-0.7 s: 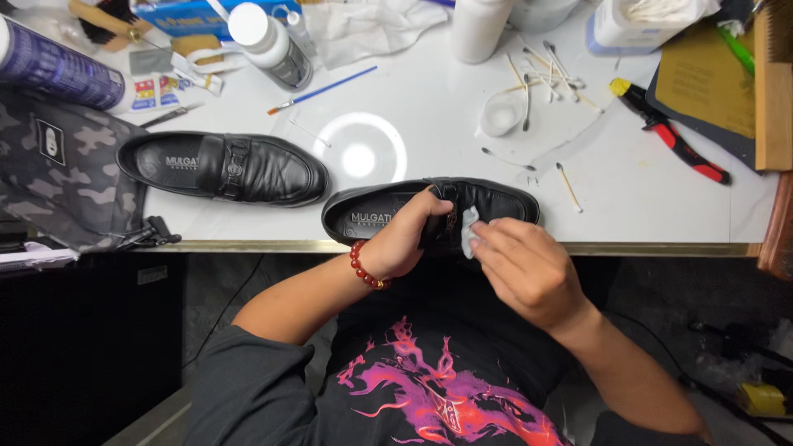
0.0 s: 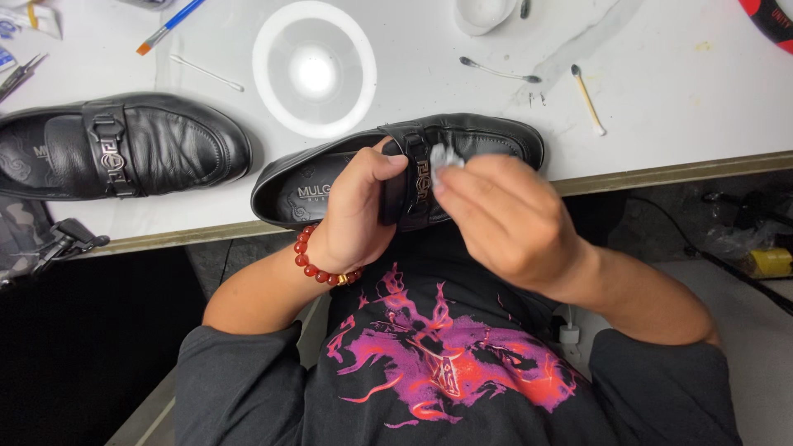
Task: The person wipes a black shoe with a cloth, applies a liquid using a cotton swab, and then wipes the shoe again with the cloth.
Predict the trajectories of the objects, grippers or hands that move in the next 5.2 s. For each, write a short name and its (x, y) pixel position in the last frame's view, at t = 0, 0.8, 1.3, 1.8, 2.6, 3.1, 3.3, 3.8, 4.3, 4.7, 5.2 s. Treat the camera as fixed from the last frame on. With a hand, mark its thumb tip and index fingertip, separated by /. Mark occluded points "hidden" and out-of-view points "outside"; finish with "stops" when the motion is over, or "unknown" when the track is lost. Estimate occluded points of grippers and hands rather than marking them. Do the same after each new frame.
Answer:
black leather loafer: (396, 171) (401, 163) (408, 167) (412, 205) (402, 199) (402, 180) (399, 191) (393, 193) (397, 178) (399, 197) (434, 218)
small crumpled white cloth: (445, 162) (475, 128) (460, 179) (458, 218) (451, 205) (483, 161) (445, 190) (439, 211) (459, 225) (444, 219) (476, 235)
left hand: (398, 155)/(433, 143) (395, 152)/(441, 141) (404, 141)/(433, 152) (412, 138)/(452, 149) (398, 126)/(456, 115) (396, 116)/(441, 96) (390, 121)/(457, 106) (378, 125)/(430, 88) (381, 114)/(416, 89) (390, 132)/(439, 111) (426, 145)/(458, 150)
right hand: (456, 186)/(448, 176) (495, 145)/(478, 125) (461, 210)/(458, 192) (472, 229)/(464, 226) (465, 215)/(453, 218) (491, 174)/(477, 171) (451, 209)/(441, 210) (451, 229)/(440, 233) (474, 235)/(462, 236) (463, 228)/(450, 227) (483, 250)/(475, 251)

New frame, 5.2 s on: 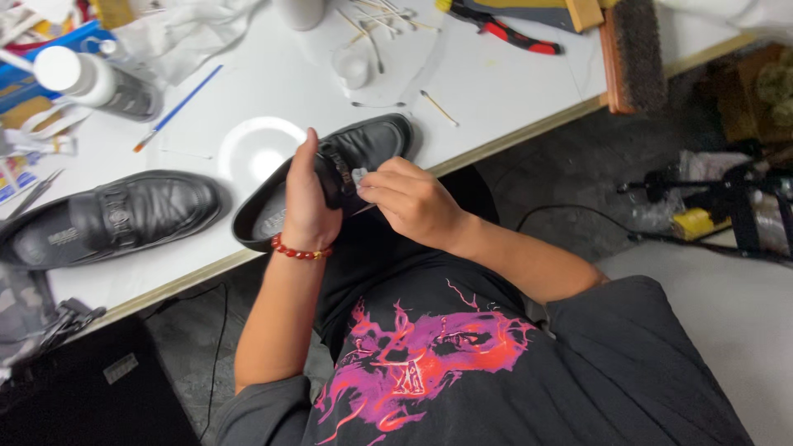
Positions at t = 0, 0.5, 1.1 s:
black leather loafer: (327, 177) (393, 157) (393, 157)
small crumpled white cloth: (361, 180) (496, 184) (456, 190)
left hand: (309, 134)/(336, 136) (342, 179)/(332, 150) (460, 193)/(467, 178)
right hand: (376, 194)/(362, 189) (502, 194)/(503, 183) (590, 205)/(598, 202)

